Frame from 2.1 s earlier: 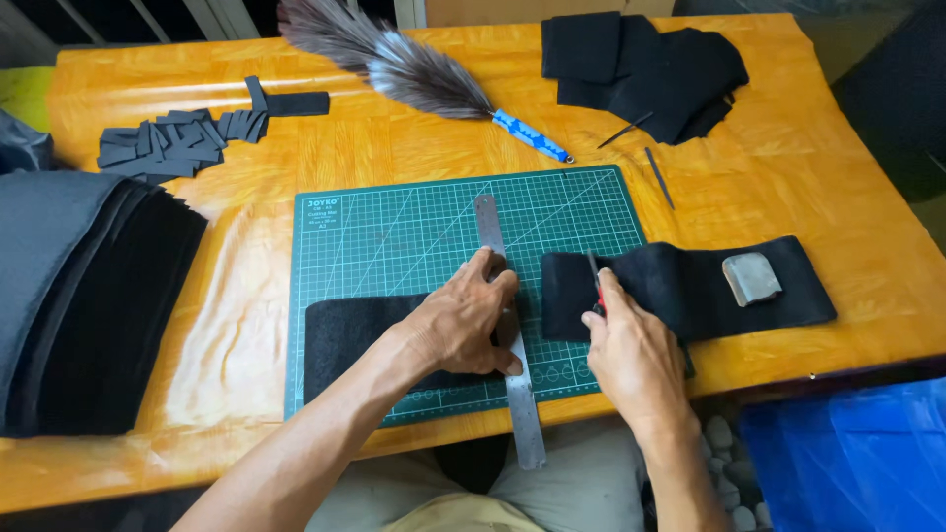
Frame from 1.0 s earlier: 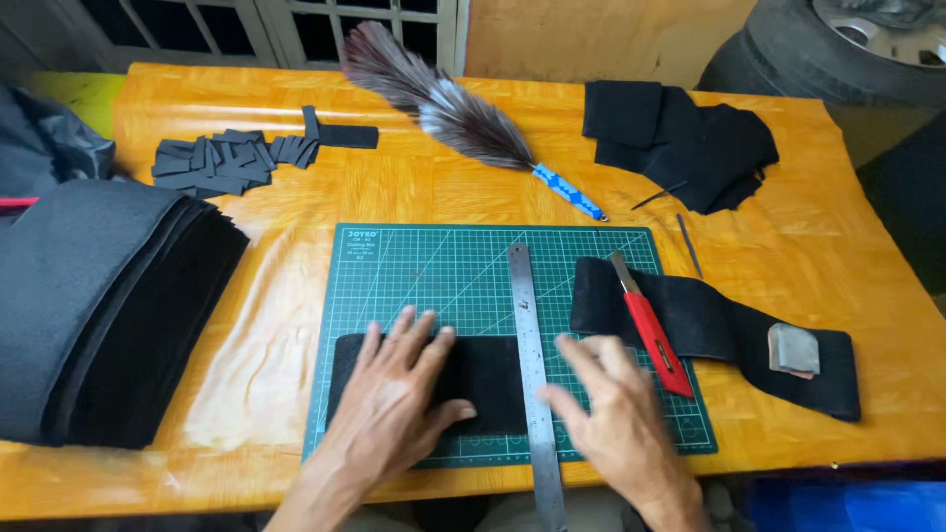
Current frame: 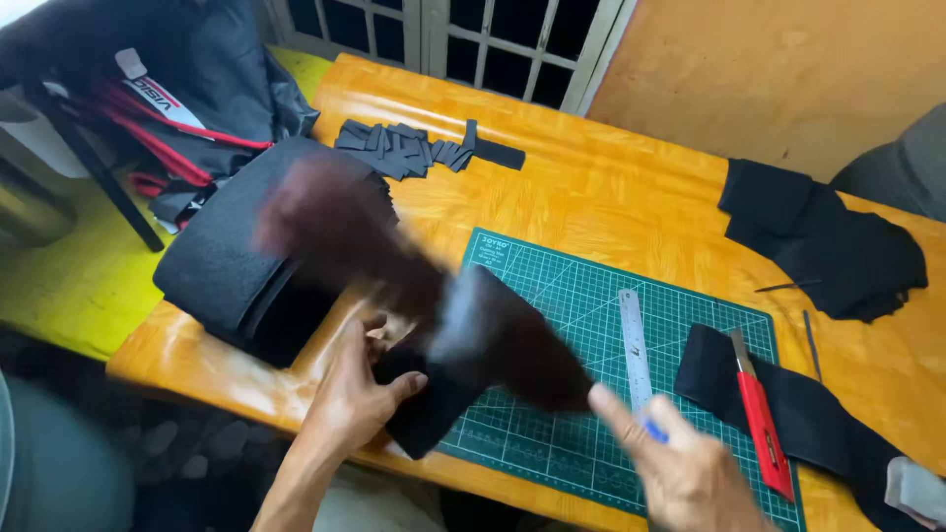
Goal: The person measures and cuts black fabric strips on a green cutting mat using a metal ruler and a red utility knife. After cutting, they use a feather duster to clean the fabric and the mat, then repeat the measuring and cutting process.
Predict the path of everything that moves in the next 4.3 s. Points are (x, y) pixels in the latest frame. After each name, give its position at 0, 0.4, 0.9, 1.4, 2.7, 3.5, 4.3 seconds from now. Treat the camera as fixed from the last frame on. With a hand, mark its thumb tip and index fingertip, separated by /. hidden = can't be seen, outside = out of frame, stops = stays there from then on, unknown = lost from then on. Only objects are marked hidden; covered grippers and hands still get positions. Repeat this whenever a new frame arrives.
feather duster with blue handle: (495, 337) (509, 375) (565, 365) (604, 340) (578, 368) (681, 318) (517, 371)
short black fabric piece: (443, 381) (453, 370) (460, 356) (492, 307) (477, 358) (496, 291) (481, 301)
left hand: (407, 364)/(389, 323) (420, 377)/(382, 335) (423, 374)/(391, 338) (446, 358)/(475, 344) (490, 450)/(497, 390) (513, 337)/(471, 315) (474, 382)/(474, 346)
right hand: (646, 434)/(608, 384) (650, 482)/(616, 424) (659, 487)/(634, 414) (688, 453)/(677, 394) (676, 478)/(645, 410) (741, 464)/(739, 407) (657, 467)/(616, 399)

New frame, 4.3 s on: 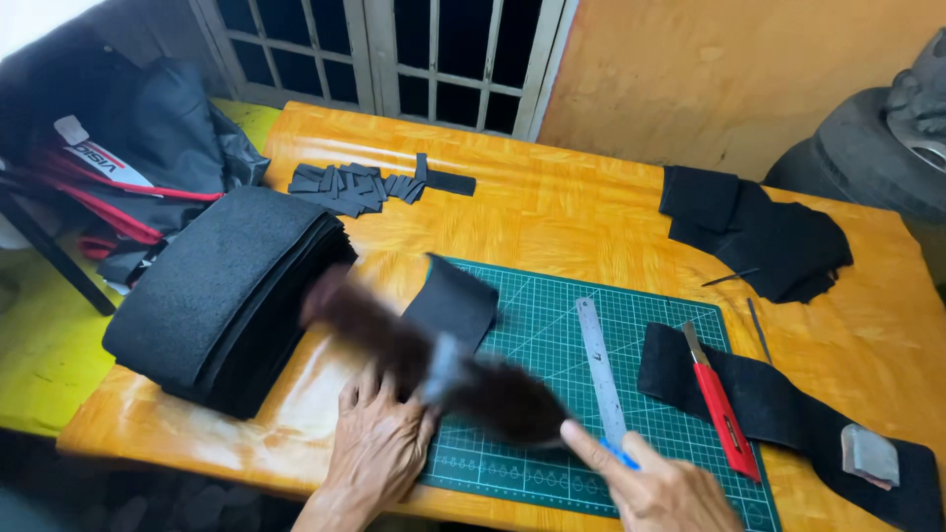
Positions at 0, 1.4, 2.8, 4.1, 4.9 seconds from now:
feather duster with blue handle: (480, 389) (664, 291) (574, 333) hidden (554, 430)
short black fabric piece: (440, 325) (456, 381) (456, 382) (323, 387) (437, 395)
left hand: (441, 405)/(438, 370) (411, 382)/(417, 363) (437, 421)/(418, 375) (288, 401)/(275, 387) (411, 398)/(389, 347)
right hand: (624, 464)/(579, 404) (740, 437)/(730, 377) (650, 467)/(615, 403) unknown

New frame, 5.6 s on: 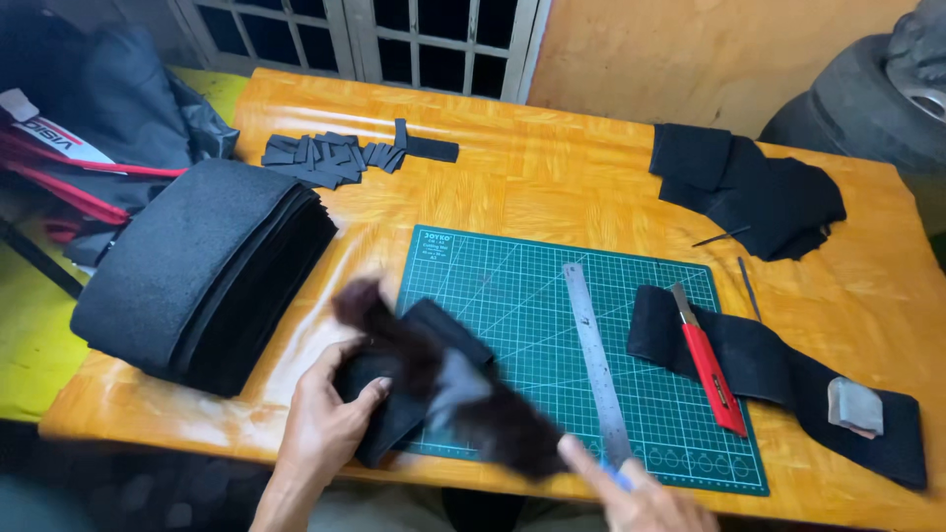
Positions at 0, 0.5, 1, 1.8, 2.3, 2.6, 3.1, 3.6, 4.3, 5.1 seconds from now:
feather duster with blue handle: (480, 409) (502, 347) (502, 385) (543, 208) (534, 169) (497, 152) (479, 153) stops
short black fabric piece: (402, 387) (416, 342) (418, 361) (427, 359) (435, 359) (435, 360) (426, 354) (369, 385) (204, 235) (202, 257)
left hand: (381, 390)/(388, 365) (414, 407)/(436, 386) (412, 441)/(443, 399) (410, 431)/(450, 385) (406, 441)/(448, 385) (411, 436)/(450, 386) (393, 426)/(436, 393) (265, 474)/(301, 482) (57, 294)/(56, 274) (123, 305)/(90, 287)
right hand: (580, 504)/(569, 433) (654, 464)/(604, 409) (636, 458)/(590, 402) (569, 272)/(582, 257) (554, 233)/(561, 212) (551, 207)/(545, 188) (514, 283)/(419, 266) (365, 401)/(366, 346) (196, 140)/(210, 112) (230, 170)/(208, 165)

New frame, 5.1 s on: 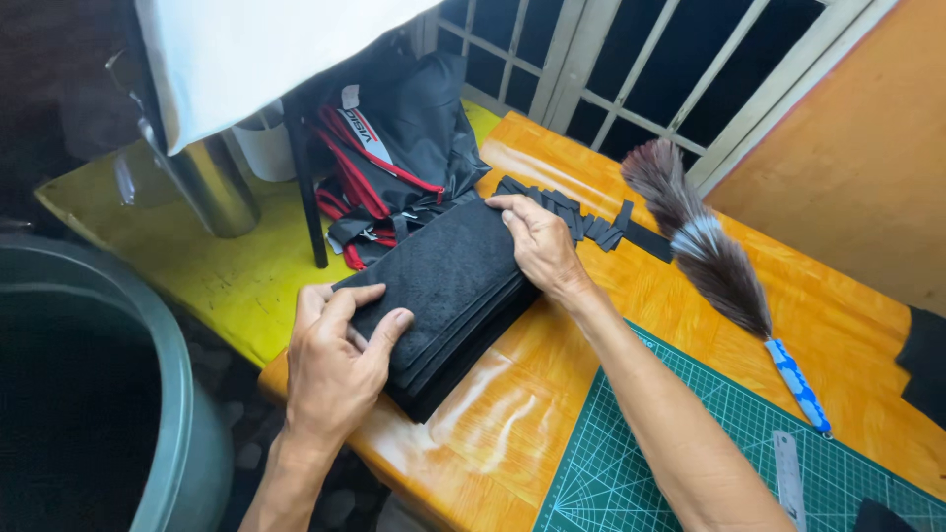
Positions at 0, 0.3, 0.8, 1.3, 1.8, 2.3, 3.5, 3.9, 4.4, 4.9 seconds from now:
feather duster with blue handle: (717, 273) (717, 273) (717, 273) (723, 266) (659, 201) (631, 218) stops
metal ruler: (792, 502) (792, 502) (792, 502) (792, 502) (792, 502) (792, 502) outside outside stops
short black fabric piece: (432, 273) (437, 279) (443, 277) (466, 270) stops
long black fabric strip: (887, 520) (887, 520) (887, 520) (887, 520) (887, 520) (887, 520) (887, 520) (887, 520) outside outside
left hand: (403, 317)/(381, 288) (457, 372)/(388, 321) (462, 370)/(405, 320) (453, 349)/(403, 323) (455, 348)/(404, 324) (457, 353)/(416, 282) outside/(642, 463) outside (905, 531)/(905, 484) outside/(903, 507)
right hand: (502, 214)/(484, 202) (489, 219)/(485, 202) (489, 222)/(488, 203) (714, 303)/(746, 291) (692, 276)/(690, 264) (535, 228)/(538, 188) outside/(858, 520) outside outside outside

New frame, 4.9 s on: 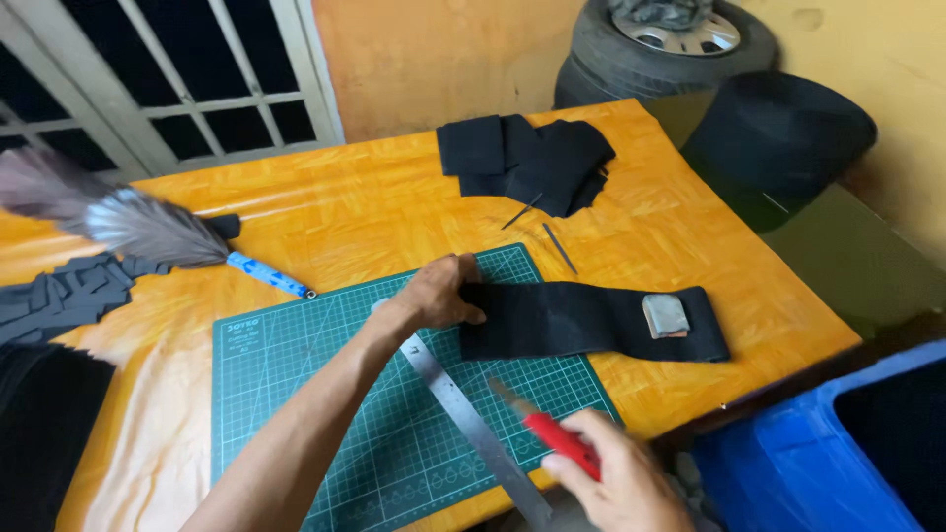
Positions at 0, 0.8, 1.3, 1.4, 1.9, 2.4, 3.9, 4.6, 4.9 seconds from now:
red utility knife: (559, 437) (542, 388) (612, 326) (611, 327) (598, 328) (602, 325) (616, 329) (476, 290) (476, 290)
metal ruler: (458, 406) (416, 331) (407, 311) stops
long black fabric strip: (588, 319) (571, 359) (562, 391) (555, 394) (513, 409) (481, 428) (453, 422) (427, 430) (419, 435)
small grey block weight: (665, 315) (665, 315) (660, 331) (656, 332) (643, 335) (649, 334) hidden (629, 354) (629, 354)
left hand: (481, 319)/(478, 282) (440, 343)/(434, 312) (494, 407)/(483, 387) (483, 412)/(474, 394) (422, 437)/(395, 434) (378, 465)/(348, 468) (310, 463)/(252, 438) (303, 468)/(267, 445) (297, 471)/(253, 451)
right hand: (546, 462)/(562, 440) (538, 395)/(534, 360) (612, 347)/(621, 315) (609, 352)/(617, 317) (603, 354)/(611, 310) (604, 356)/(612, 311) (606, 349)/(625, 314) (505, 308)/(516, 271) (466, 348)/(473, 320)

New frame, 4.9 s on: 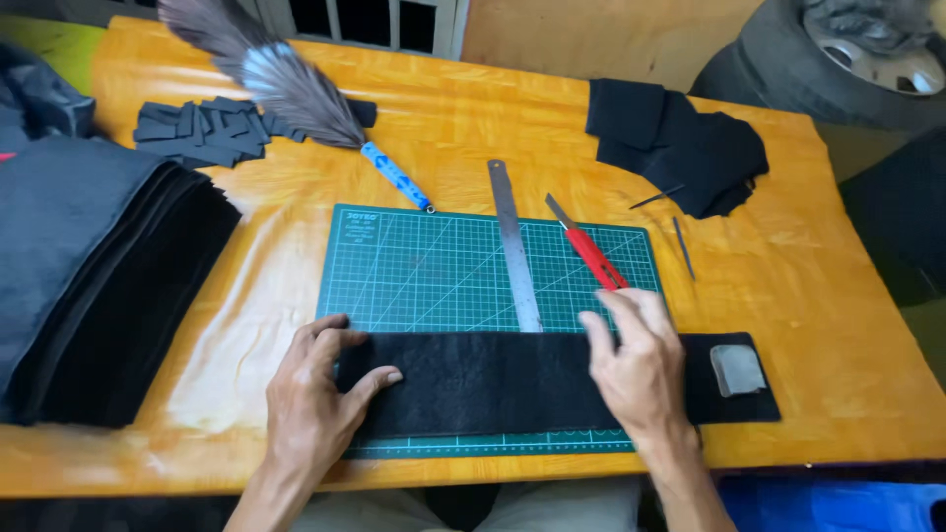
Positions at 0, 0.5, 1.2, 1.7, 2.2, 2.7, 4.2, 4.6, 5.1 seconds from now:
metal ruler: (519, 263) (519, 263) (519, 263) (519, 263) (519, 263) (507, 217) stops
long black fabric strip: (540, 383) (546, 395) (531, 373) (536, 374) (534, 371) (533, 368) (533, 354) (524, 364) (528, 367)
left hand: (396, 371)/(360, 339) (395, 374)/(348, 347) (348, 405)/(340, 368) (354, 385)/(342, 357) (360, 388)/(348, 357) (355, 386)/(342, 358) (342, 371)/(334, 338) (347, 378)/(334, 336) (340, 376)/(337, 343)
right hand: (587, 314)/(602, 289) (495, 280)/(492, 242) (517, 400)/(527, 341) (526, 400)/(537, 341) (529, 353)/(534, 309) (494, 378)/(498, 318) (514, 389)/(527, 341) (521, 390)/(530, 342) (541, 398)/(550, 350)

